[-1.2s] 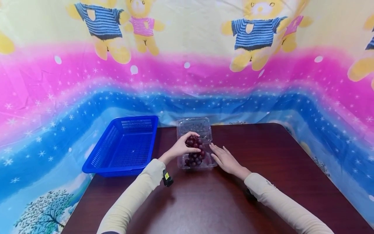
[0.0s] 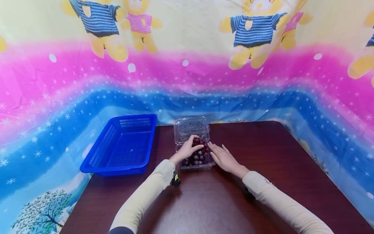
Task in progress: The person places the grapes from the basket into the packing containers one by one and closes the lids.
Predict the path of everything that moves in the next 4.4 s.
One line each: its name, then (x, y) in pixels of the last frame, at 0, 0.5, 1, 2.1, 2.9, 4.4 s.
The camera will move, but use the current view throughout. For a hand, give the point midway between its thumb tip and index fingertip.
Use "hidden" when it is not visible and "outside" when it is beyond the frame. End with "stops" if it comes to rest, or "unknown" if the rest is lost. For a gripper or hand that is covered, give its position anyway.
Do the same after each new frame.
left hand: (203, 141) (198, 141) (199, 143) (193, 146) (188, 151) (184, 149)

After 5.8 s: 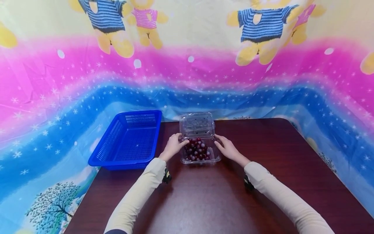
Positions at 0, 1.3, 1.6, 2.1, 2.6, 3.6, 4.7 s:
left hand: (187, 138) (182, 134) (182, 133) (182, 131) (183, 129) (182, 125) (184, 122)
right hand: (217, 139) (216, 137) (217, 137) (217, 136) (217, 134) (217, 131) (218, 127)

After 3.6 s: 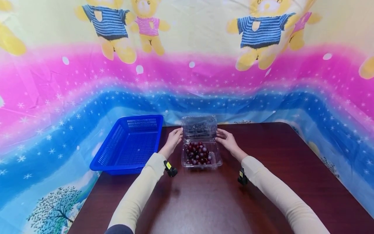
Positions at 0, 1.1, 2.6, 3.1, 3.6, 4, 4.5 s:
left hand: (184, 129) (185, 126) (184, 123) stops
right hand: (218, 134) (220, 130) (221, 126) (221, 125) stops

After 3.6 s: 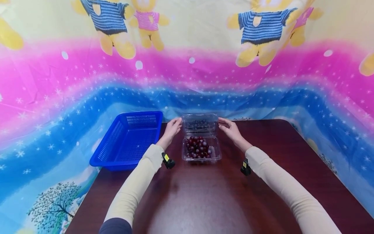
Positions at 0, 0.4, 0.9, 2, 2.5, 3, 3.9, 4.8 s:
left hand: (182, 119) (182, 118) (181, 118) (183, 120) (183, 121) (183, 124) (184, 127) (184, 127)

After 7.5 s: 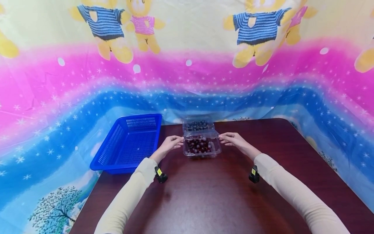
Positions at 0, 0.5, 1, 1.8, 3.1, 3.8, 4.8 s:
left hand: (185, 139) (185, 141) (185, 143) (186, 145) (186, 149) stops
right hand: (222, 136) (222, 138) (222, 141) (222, 142) (222, 145) stops

